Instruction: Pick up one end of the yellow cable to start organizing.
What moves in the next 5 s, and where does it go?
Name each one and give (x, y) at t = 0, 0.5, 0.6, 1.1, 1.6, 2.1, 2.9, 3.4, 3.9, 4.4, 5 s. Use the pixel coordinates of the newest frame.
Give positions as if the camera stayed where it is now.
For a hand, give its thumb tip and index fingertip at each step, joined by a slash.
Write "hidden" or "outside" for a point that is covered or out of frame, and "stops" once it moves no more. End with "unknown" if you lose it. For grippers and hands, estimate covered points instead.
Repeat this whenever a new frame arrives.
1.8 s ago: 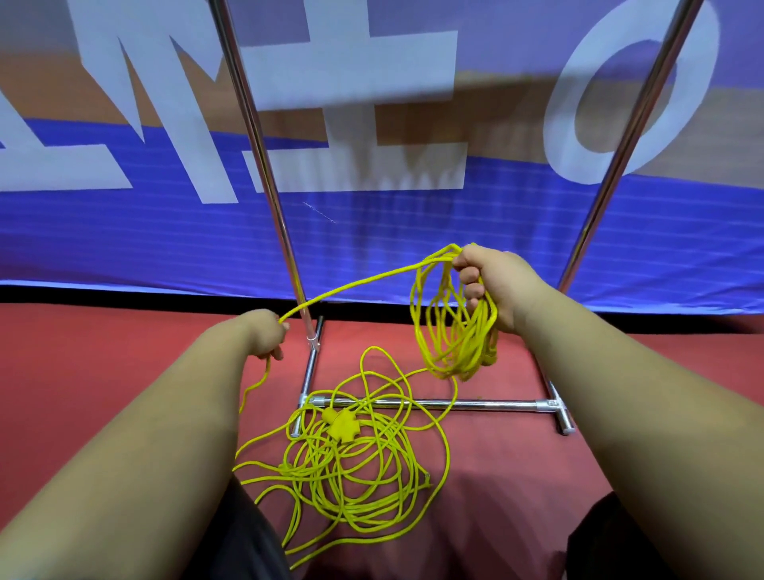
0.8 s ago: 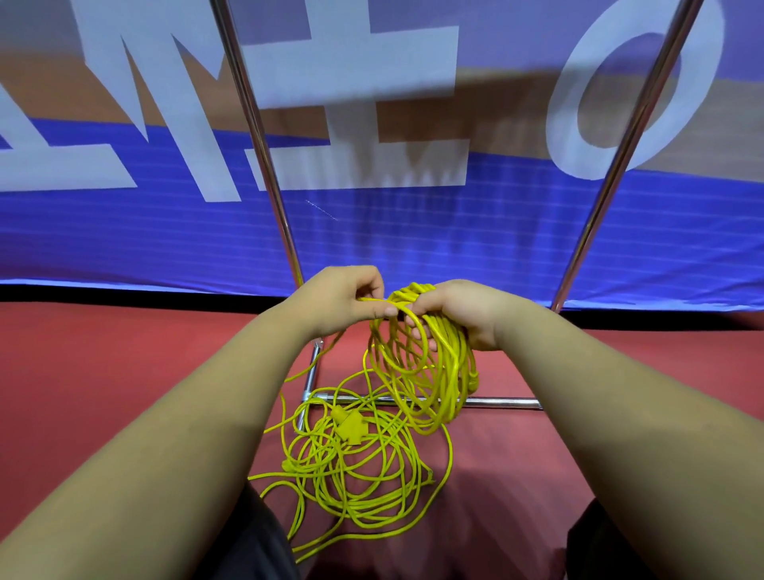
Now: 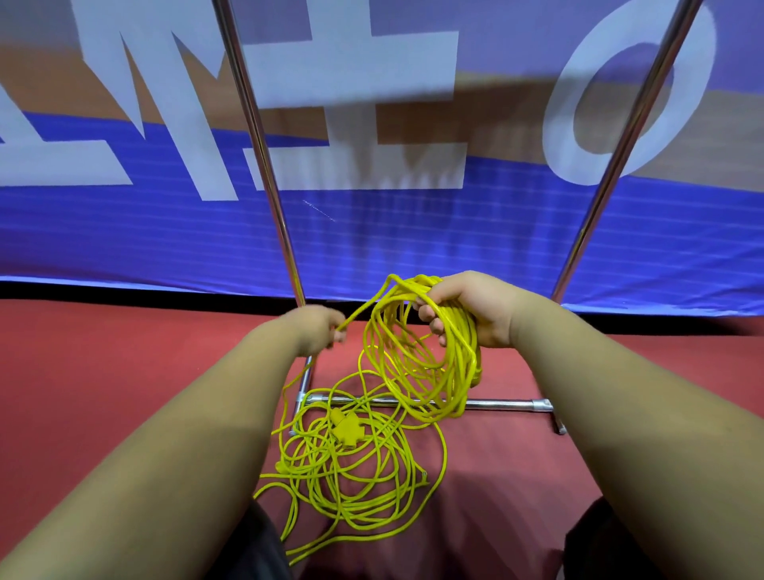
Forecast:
yellow extension cable with multi-outlet head: (427, 347) (426, 345) (425, 348) (426, 342) (438, 351) (439, 341) (442, 342) (452, 297) (480, 312) (445, 332) (438, 322)
left hand: (338, 335)/(341, 343) (360, 270)/(388, 261) (365, 276)/(400, 263) (399, 318)/(380, 295) (365, 325)/(373, 308) (372, 335)/(362, 324) (357, 291)/(353, 295) (312, 338)/(306, 341) (327, 265)/(332, 265) (403, 306)/(399, 288) (371, 310)/(372, 313)
right hand: (423, 308)/(419, 308) (414, 292)/(411, 309) (405, 281)/(404, 306) (400, 291)/(404, 300) (400, 315)/(421, 330) (405, 292)/(421, 305) (407, 291)/(412, 298) (461, 242)/(464, 245) (471, 245)/(473, 255) (404, 293)/(409, 309) (403, 278)/(407, 285)

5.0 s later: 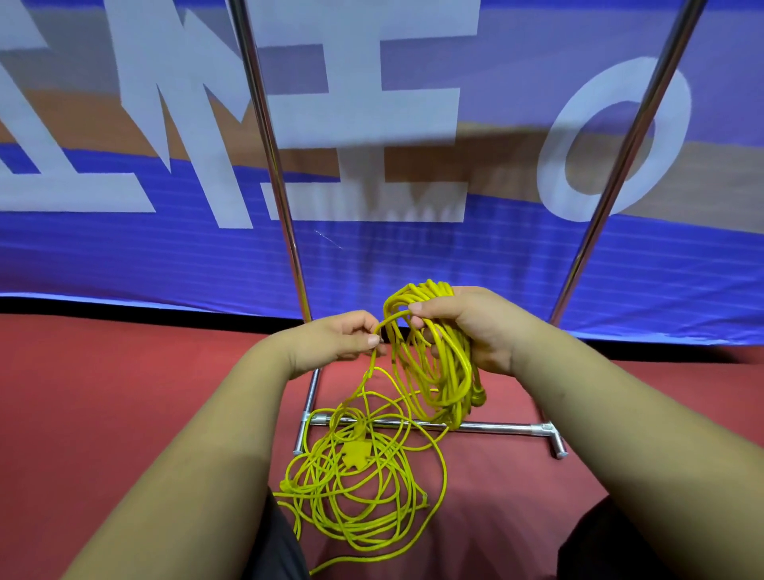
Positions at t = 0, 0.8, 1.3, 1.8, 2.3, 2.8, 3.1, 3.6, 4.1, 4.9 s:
yellow extension cable with multi-outlet head: (439, 353) (451, 353) (434, 350) (435, 365) (420, 381) (417, 361) (419, 361) (402, 362) (420, 356) (454, 316)
left hand: (378, 340)/(379, 342) (378, 300)/(394, 287) (360, 301)/(376, 299) (370, 288)/(384, 281) (352, 253)/(366, 257) (348, 257)/(353, 271) (369, 286)/(377, 291) (374, 295)/(382, 296) (370, 301)/(375, 309) (320, 350)/(326, 351)
right hand: (408, 313)/(412, 320) (429, 283)/(421, 305) (406, 308)/(411, 314) (402, 328)/(414, 339) (376, 322)/(395, 356) (389, 320)/(402, 333) (394, 324)/(397, 335) (393, 321)/(383, 333) (397, 297)/(397, 314) (470, 259)/(480, 265)

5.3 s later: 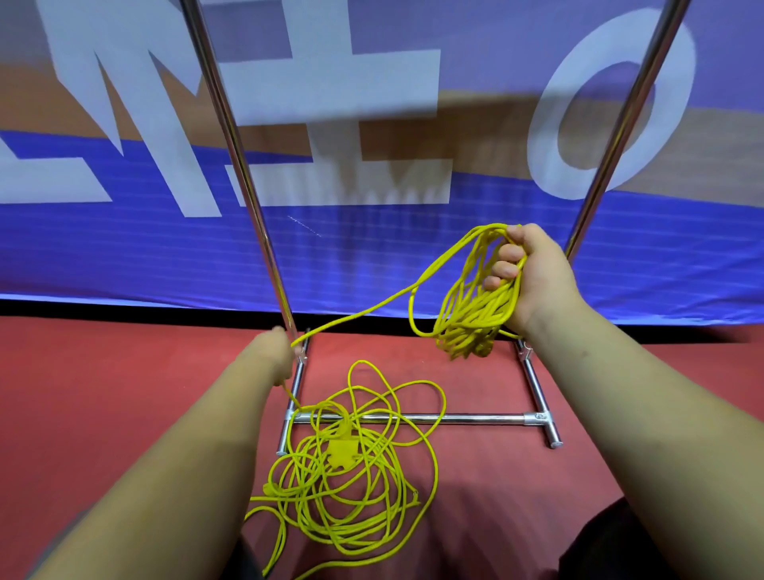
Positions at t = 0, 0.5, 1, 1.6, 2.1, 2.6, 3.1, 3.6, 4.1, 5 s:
yellow extension cable with multi-outlet head: (473, 297) (475, 315) (424, 365) (422, 337) (431, 312) (450, 312) (430, 355) (409, 360) (413, 345) (409, 379)
left hand: (298, 352)/(285, 351) (385, 301)/(373, 305) (372, 276)/(362, 283) (354, 352)/(357, 348) (330, 357)/(330, 368) (322, 334)/(319, 346) (328, 294)/(340, 299) (357, 309)/(340, 322) (335, 333)/(344, 337) (332, 279)/(341, 286)
right hand: (505, 234)/(508, 237) (451, 249)/(450, 254) (377, 333)/(384, 334) (410, 297)/(407, 308) (436, 268)/(435, 275) (451, 256)/(439, 272) (403, 283)/(397, 307) (384, 308)/(392, 318) (409, 282)/(419, 284) (361, 316)/(373, 345)

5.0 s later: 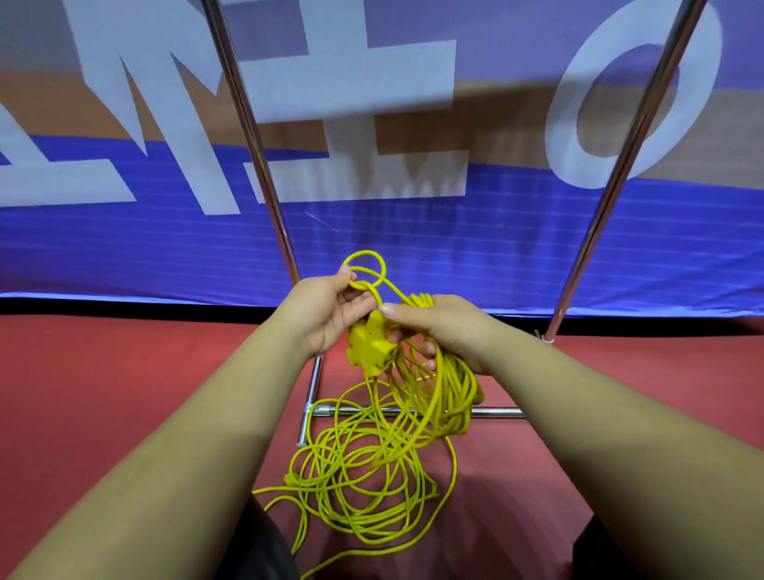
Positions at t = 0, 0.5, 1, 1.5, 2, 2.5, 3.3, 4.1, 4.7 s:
yellow extension cable with multi-outlet head: (430, 368) (426, 359) (423, 369) (414, 366) (419, 360) (427, 360) (423, 369) (415, 354) (419, 363)
left hand: (351, 271)/(360, 277) (345, 291)/(364, 282) (322, 285)/(336, 273) (334, 283)/(364, 278) (354, 313)/(368, 289) (378, 319)/(381, 313) (400, 285)/(408, 291) (394, 269)/(400, 298) (369, 305)/(353, 283)
right hand: (381, 306)/(393, 335) (386, 297)/(408, 326) (382, 315)/(397, 337) (389, 297)/(395, 322) (386, 298)/(395, 322) (388, 301)/(406, 322) (407, 287)/(405, 321) (422, 261)/(395, 305) (400, 296)/(409, 314)

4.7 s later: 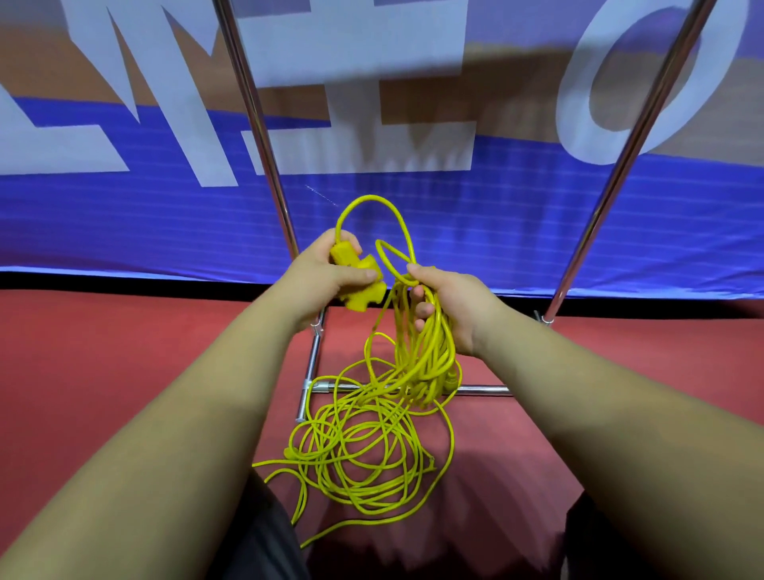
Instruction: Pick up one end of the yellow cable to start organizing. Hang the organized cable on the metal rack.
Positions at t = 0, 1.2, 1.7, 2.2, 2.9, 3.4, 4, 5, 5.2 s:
yellow extension cable with multi-outlet head: (423, 337) (423, 346) (437, 366) (430, 373) (392, 330) (383, 301) (308, 74) outside outside
left hand: (373, 278)/(357, 255) (375, 287)/(394, 259) (378, 354)/(409, 274) (381, 359)/(388, 327) (371, 318)/(368, 293) (355, 266)/(346, 253) (223, 13)/outside outside outside
right hand: (405, 269)/(413, 287) (406, 294)/(395, 304) (389, 329)/(395, 340) (394, 347)/(401, 361) (415, 307)/(419, 287) (398, 264)/(398, 242) outside outside outside

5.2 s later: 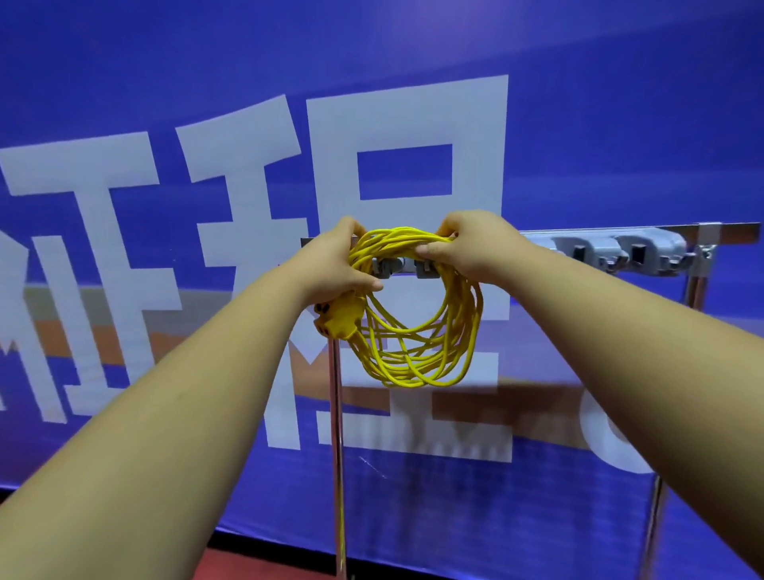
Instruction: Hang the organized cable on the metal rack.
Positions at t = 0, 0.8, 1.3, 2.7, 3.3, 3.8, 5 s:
left hand: (384, 282)/(368, 237) (374, 249)/(380, 230) (373, 253)/(377, 234) (375, 242)/(380, 220) (355, 237)/(375, 218) (367, 223)/(374, 228) (357, 261)/(356, 242)
right hand: (417, 243)/(440, 249) (428, 244)/(436, 238) (433, 237)/(435, 227) (431, 222)/(436, 233) (430, 239)/(438, 243) (444, 226)/(435, 234) (426, 262)/(424, 231)

